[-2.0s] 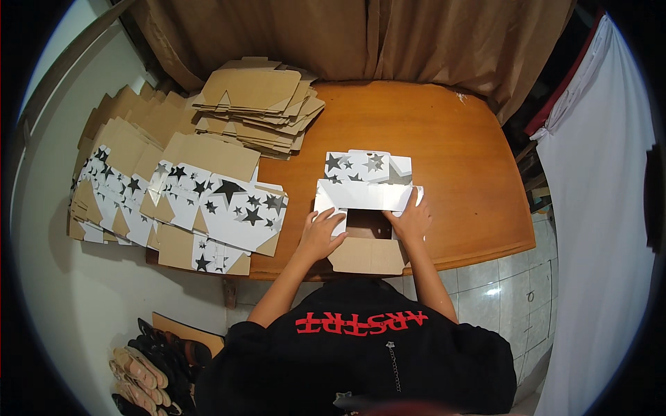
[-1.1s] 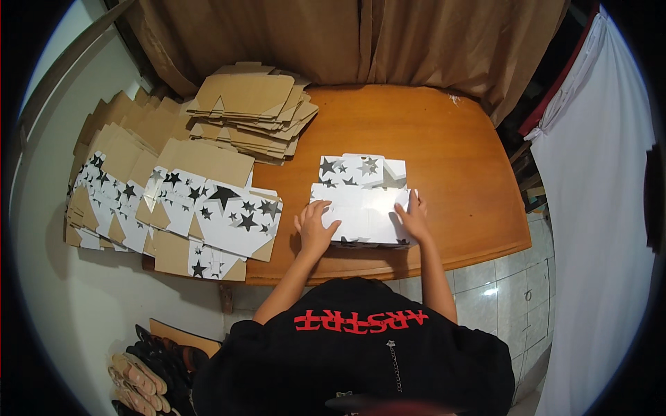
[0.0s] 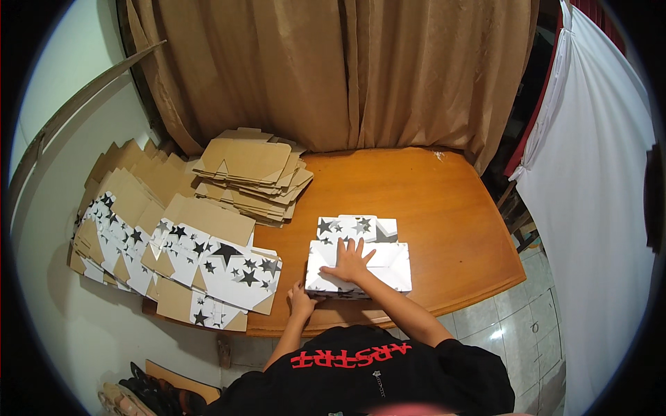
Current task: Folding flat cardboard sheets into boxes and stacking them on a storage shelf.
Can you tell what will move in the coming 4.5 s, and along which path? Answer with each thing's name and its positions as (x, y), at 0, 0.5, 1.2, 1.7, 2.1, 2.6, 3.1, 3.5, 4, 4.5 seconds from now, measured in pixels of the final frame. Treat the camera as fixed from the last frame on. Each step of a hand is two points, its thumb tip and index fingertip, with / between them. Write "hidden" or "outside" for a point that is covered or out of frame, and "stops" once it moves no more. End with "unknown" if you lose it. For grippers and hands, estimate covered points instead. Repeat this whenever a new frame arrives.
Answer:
white star-patterned cardboard shoebox: (359, 266) (364, 215) (360, 245) stops
left hand: (321, 299)/(308, 281) (335, 249)/(328, 223) (359, 266)/(364, 256) (324, 264)/(319, 253) (332, 263)/(322, 251) (356, 279)/(349, 263) (350, 284)/(355, 270) (342, 274)/(337, 255) (345, 270)/(344, 254) (356, 264)/(353, 256)
right hand: (323, 271)/(345, 240) (388, 213)/(390, 201) (408, 245)/(402, 243) (397, 223)/(413, 211) (409, 218)/(411, 213) (384, 258)/(391, 250) (382, 261)/(386, 250) (382, 263)/(385, 252) (367, 262)/(370, 256) (363, 263)/(369, 256)

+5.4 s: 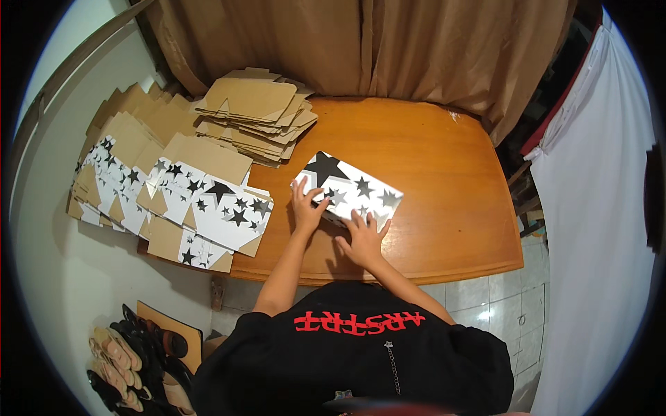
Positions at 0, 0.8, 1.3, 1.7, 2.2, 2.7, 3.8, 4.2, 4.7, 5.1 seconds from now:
white star-patterned cardboard shoebox: (348, 191) (310, 209) (99, 326) hidden hidden hidden hidden hidden hidden hidden
left hand: (327, 201)/(321, 192) (308, 249)/(297, 241) (151, 392)/(129, 375) unknown
right hand: (343, 235)/(349, 220) (339, 239)/(339, 221) (194, 385)/(151, 322) unknown

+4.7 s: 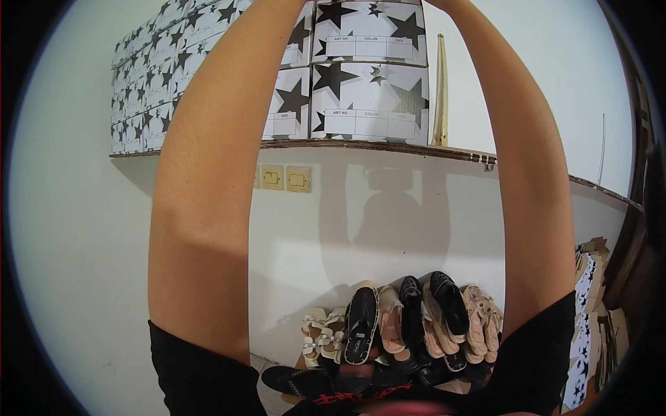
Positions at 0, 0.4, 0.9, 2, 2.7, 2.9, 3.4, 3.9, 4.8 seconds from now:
left hand: outside outside (545, 47)/outside outside (556, 390)/(549, 385) (567, 381)/(565, 377) unknown
right hand: outside outside (600, 120)/(595, 110) unknown

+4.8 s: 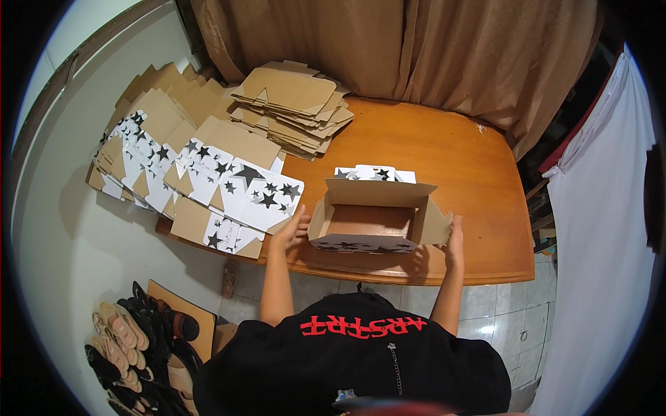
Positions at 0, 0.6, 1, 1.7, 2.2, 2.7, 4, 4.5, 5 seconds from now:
left hand: (302, 206)/(310, 217) (322, 204)/(334, 212) (320, 204)/(326, 211) (344, 222)/(337, 188) (307, 206)/(307, 188) (337, 237)/(317, 189) (350, 255)/(348, 216) (337, 226)/(325, 205) (347, 235)/(343, 222)
right hand: (460, 221)/(452, 217) (426, 222)/(416, 223) (424, 227)/(418, 227) (422, 207)/(425, 198) (410, 209)/(430, 194) (407, 222)/(413, 211) (387, 222)/(406, 203) (384, 220)/(415, 203) (385, 220)/(415, 203)

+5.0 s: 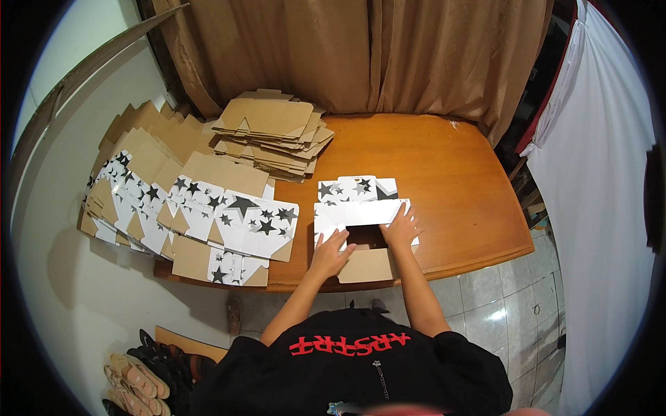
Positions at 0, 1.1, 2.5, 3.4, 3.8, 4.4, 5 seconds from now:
white star-patterned cardboard shoebox: (363, 229) (362, 225) (371, 214) (381, 201) stops
left hand: (351, 247)/(344, 236) (344, 230)/(333, 217) (338, 248)/(322, 229) (357, 228)/(343, 205) (350, 231)/(338, 213) (353, 224)/(343, 214) (378, 238)/(369, 222)
right hand: (382, 227)/(407, 205) (389, 212)/(407, 204) (335, 209)/(358, 188) (423, 207)/(416, 210) (414, 188)/(425, 186) (432, 180)/(426, 177) (416, 217)/(423, 210)

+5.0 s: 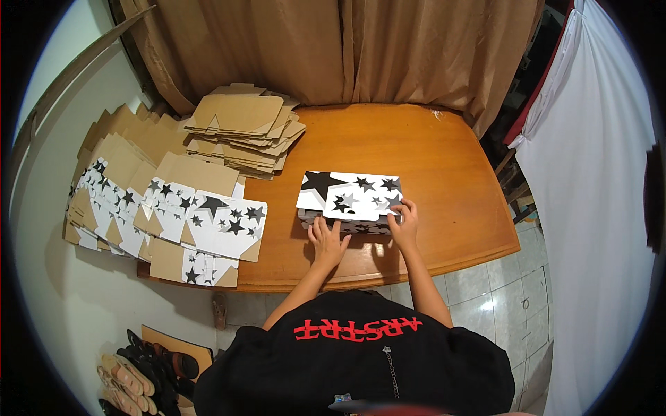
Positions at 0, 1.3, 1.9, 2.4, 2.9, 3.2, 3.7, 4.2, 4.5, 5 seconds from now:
white star-patterned cardboard shoebox: (351, 200) (348, 204) (348, 201) (349, 200) (349, 201) (349, 200) (349, 201) (348, 201) (349, 199) (319, 200)
left hand: (347, 237)/(337, 221) (340, 240)/(340, 237) (339, 234)/(338, 232) (341, 232)/(340, 226) (339, 236)/(343, 224) (337, 238)/(344, 225) (335, 242)/(343, 223) (340, 236)/(343, 220) (344, 224)/(345, 212) (285, 219)/(274, 213)
right hand: (386, 216)/(393, 208) (373, 226)/(375, 215) (350, 229)/(353, 218) (351, 227)/(354, 219) (351, 223)/(354, 218) (351, 221)/(354, 218) (350, 222)/(355, 217) (350, 222)/(355, 216) (352, 222)/(357, 215) (364, 216)/(370, 192)

